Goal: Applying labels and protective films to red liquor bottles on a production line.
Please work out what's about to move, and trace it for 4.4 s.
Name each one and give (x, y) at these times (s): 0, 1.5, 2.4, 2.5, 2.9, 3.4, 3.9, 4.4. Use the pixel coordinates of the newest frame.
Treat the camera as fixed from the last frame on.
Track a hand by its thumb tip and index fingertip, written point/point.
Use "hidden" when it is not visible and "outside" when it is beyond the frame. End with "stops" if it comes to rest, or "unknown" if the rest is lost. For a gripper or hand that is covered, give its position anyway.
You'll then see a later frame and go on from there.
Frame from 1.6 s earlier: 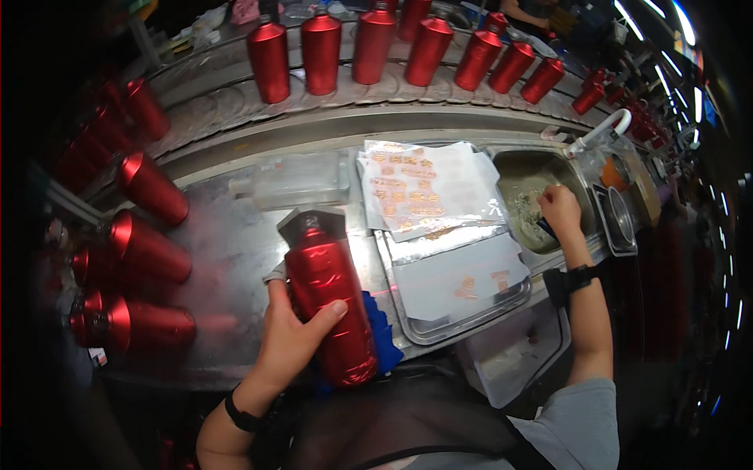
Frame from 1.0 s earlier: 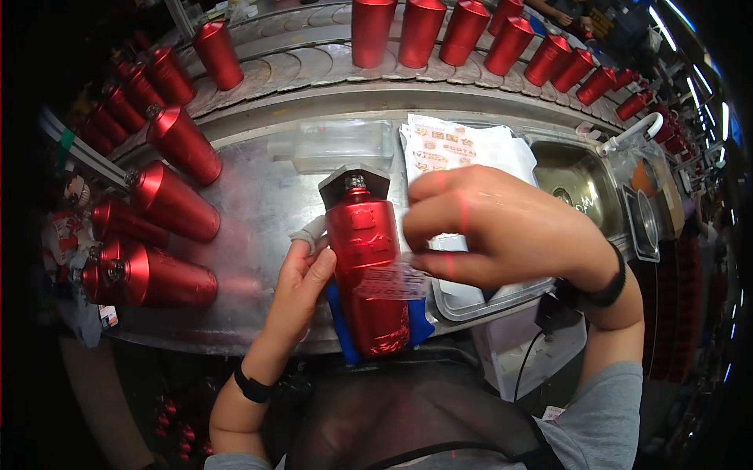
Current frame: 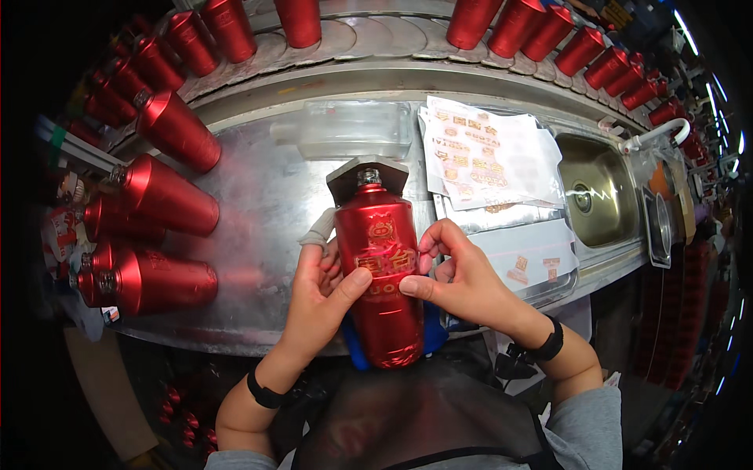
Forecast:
right hand: (402, 284)/(425, 255) (385, 258)/(410, 203) (376, 221)/(397, 200) (375, 220)/(398, 199) (370, 223)/(397, 195) (373, 229)/(397, 197) (381, 217)/(393, 198) (400, 198)/(393, 196)

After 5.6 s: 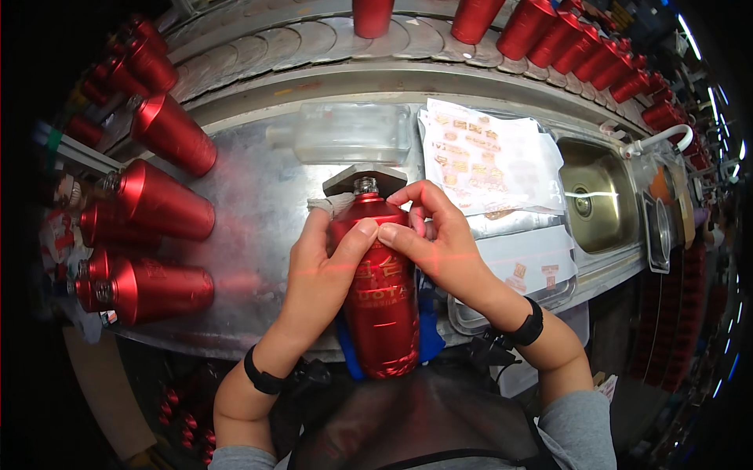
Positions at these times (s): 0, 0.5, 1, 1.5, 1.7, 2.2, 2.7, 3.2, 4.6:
left hand: (366, 223)/(358, 205) (356, 262)/(343, 218) (355, 263)/(344, 220) (364, 297)/(343, 238) (342, 281)/(335, 238) (356, 290)/(341, 242) (366, 295)/(345, 238) (381, 301)/(349, 236) (386, 267)/(333, 207)
right hand: (379, 234)/(394, 208) (394, 268)/(404, 206) (389, 267)/(402, 208) (401, 288)/(413, 212) (414, 275)/(416, 214) (417, 281)/(415, 224) (413, 289)/(417, 227) (402, 297)/(416, 224) (403, 262)/(404, 230)

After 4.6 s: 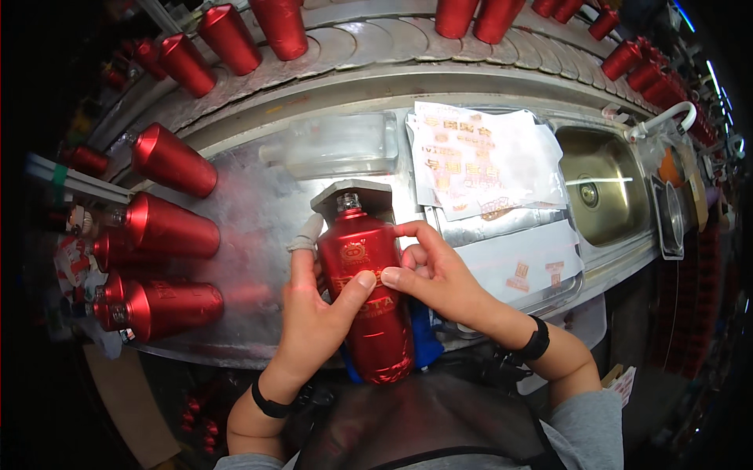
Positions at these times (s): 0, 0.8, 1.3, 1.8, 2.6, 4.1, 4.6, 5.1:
dark blue squeegee: hidden (372, 194) (387, 239) (340, 289) (375, 311) (443, 284) (430, 295) (420, 276)
left hand: (368, 275)/(318, 220) (370, 316)/(337, 253) (362, 305)/(340, 252) (333, 260)/(341, 232) (337, 269)/(335, 228) (395, 339)/(393, 293) (350, 338)/(350, 295) (353, 315)/(344, 265)
right hand: (386, 269)/(390, 237) (366, 220)/(367, 190) (389, 265)/(370, 245) (366, 325)/(332, 314) (388, 338)/(364, 332) (430, 280)/(445, 271) (422, 291)/(439, 283) (415, 273)/(425, 260)

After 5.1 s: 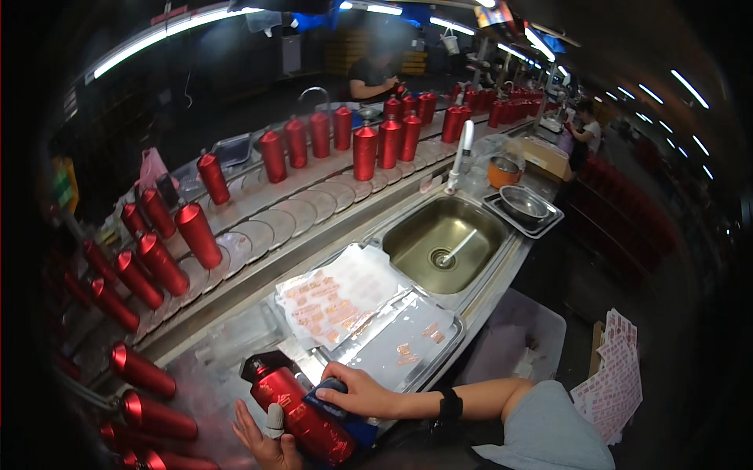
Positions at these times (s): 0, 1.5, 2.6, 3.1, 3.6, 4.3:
left hand: (293, 434)/(272, 406) (294, 448)/(275, 425) (312, 451)/(288, 413) (295, 459)/(266, 423) (259, 415)/(243, 386) (277, 405)/(271, 386)

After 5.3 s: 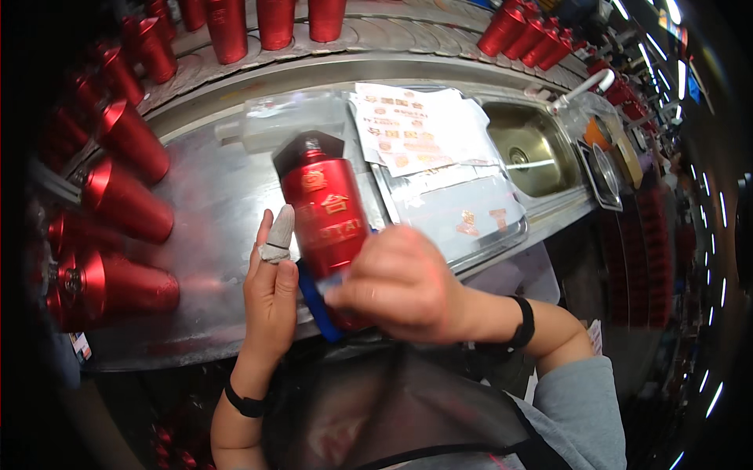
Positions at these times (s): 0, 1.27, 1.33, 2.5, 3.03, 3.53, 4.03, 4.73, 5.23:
red liquor bottle: (329, 229) (317, 244) (317, 245) (331, 240) stops
small square gold decal: (467, 223) (456, 205) (452, 201) (345, 275) stops
dark blue squeegee: (333, 286) (486, 213) (484, 211) hidden (417, 302) (418, 300) (415, 305) (412, 308) (421, 297)
left hand: (290, 257)/(285, 214) (353, 344)/(271, 239) (354, 345)/(277, 239) (348, 289)/(287, 226) (351, 295)/(287, 227) (350, 294)/(289, 228) (351, 292)/(290, 227) (339, 265)/(297, 217) (334, 274)/(293, 224)
right hand: (356, 304)/(341, 293) (457, 199)/(462, 180) (455, 196)/(460, 181) (360, 248)/(366, 237) (365, 295)/(385, 258) (365, 294)/(384, 260) (362, 292)/(384, 257) (359, 281)/(386, 258) (371, 264)/(386, 254)

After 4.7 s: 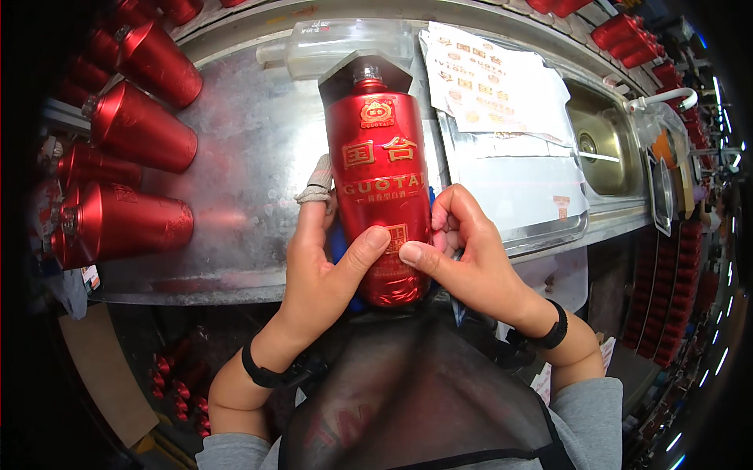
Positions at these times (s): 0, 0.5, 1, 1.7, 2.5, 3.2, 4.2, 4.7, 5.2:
dark blue squeegee: (456, 296) (469, 285) hidden hidden (444, 241) (443, 307) (468, 269) (463, 246) (366, 312)
left hand: (384, 229)/(341, 159) (375, 238)/(335, 166) (381, 267)/(336, 180) (377, 268)/(331, 183) (390, 272)/(339, 182) (402, 301)/(410, 249) (394, 280)/(398, 231) (383, 272)/(380, 217) (345, 304)/(343, 255)
right hand: (403, 250)/(439, 228) (422, 233)/(440, 224) (414, 247)/(440, 226) (446, 218)/(454, 214) (432, 244)/(434, 219) (451, 320)/(444, 313) (457, 270)/(474, 250) (451, 249)/(462, 230) (399, 337)/(377, 323)

